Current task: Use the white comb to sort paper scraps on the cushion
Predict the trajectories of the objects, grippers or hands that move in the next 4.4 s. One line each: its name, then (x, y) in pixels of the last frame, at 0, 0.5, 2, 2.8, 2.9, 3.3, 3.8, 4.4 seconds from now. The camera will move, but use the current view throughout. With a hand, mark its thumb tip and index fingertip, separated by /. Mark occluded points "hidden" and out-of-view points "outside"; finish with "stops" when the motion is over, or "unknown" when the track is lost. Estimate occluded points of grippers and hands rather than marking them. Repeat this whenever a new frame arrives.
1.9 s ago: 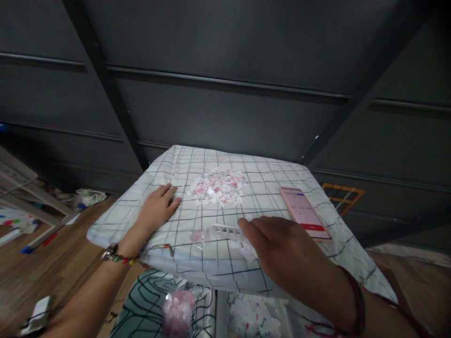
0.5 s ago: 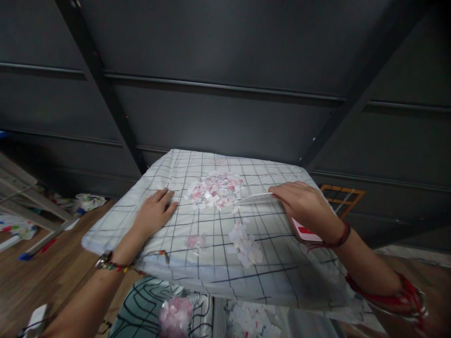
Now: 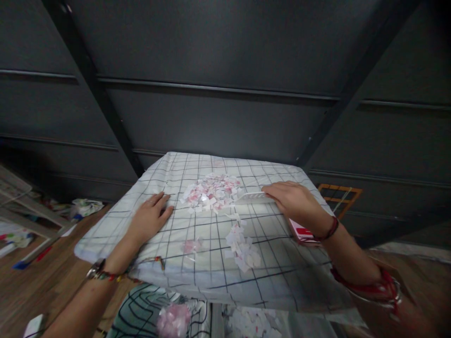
white plastic comb: (252, 198) (254, 191) (236, 216) (228, 236) (235, 231) (235, 227) (250, 199) (252, 204)
right hand: (272, 192)/(263, 196) (272, 185)/(264, 188) (264, 210)/(246, 216) (262, 226)/(244, 232) (267, 224)/(249, 230) (261, 221)/(247, 225) (269, 191)/(261, 196) (273, 192)/(264, 198)

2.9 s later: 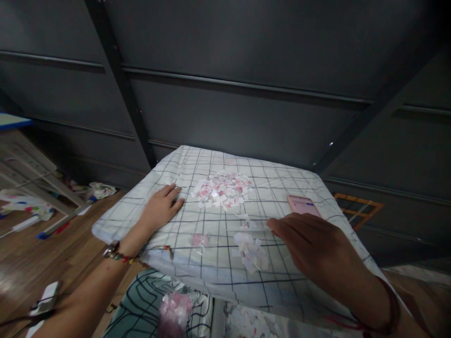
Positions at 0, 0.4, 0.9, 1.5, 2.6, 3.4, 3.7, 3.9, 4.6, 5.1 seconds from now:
white plastic comb: (251, 230) (250, 226) (263, 200) (266, 205) (273, 218) (269, 205) (251, 209) (249, 208) (237, 228) (261, 201)
right hand: (287, 228)/(265, 231) (279, 224)/(263, 226) (286, 194)/(275, 198) (290, 195)/(279, 200) (303, 208)/(288, 214) (296, 200)/(286, 206) (281, 202)/(268, 211) (277, 200)/(263, 209) (262, 216)/(255, 231) (288, 198)/(275, 203)

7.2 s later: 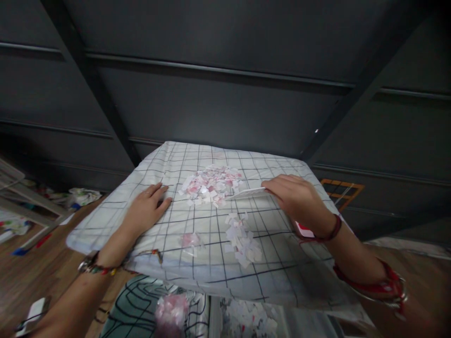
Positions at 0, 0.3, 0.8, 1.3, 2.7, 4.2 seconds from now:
white plastic comb: (248, 193) (254, 199) (257, 203) (261, 199) (249, 198) (238, 209)
right hand: (271, 186)/(263, 193) (278, 189)/(270, 199) (282, 194)/(273, 203) (287, 196)/(276, 201) (275, 192)/(264, 199) (264, 196)/(256, 208)

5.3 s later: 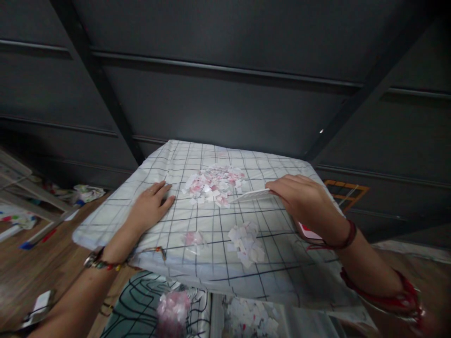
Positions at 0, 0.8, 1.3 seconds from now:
white plastic comb: (254, 193) (246, 209) (257, 199)
right hand: (277, 186)/(267, 194) (277, 196)/(265, 207) (284, 194)/(275, 203)

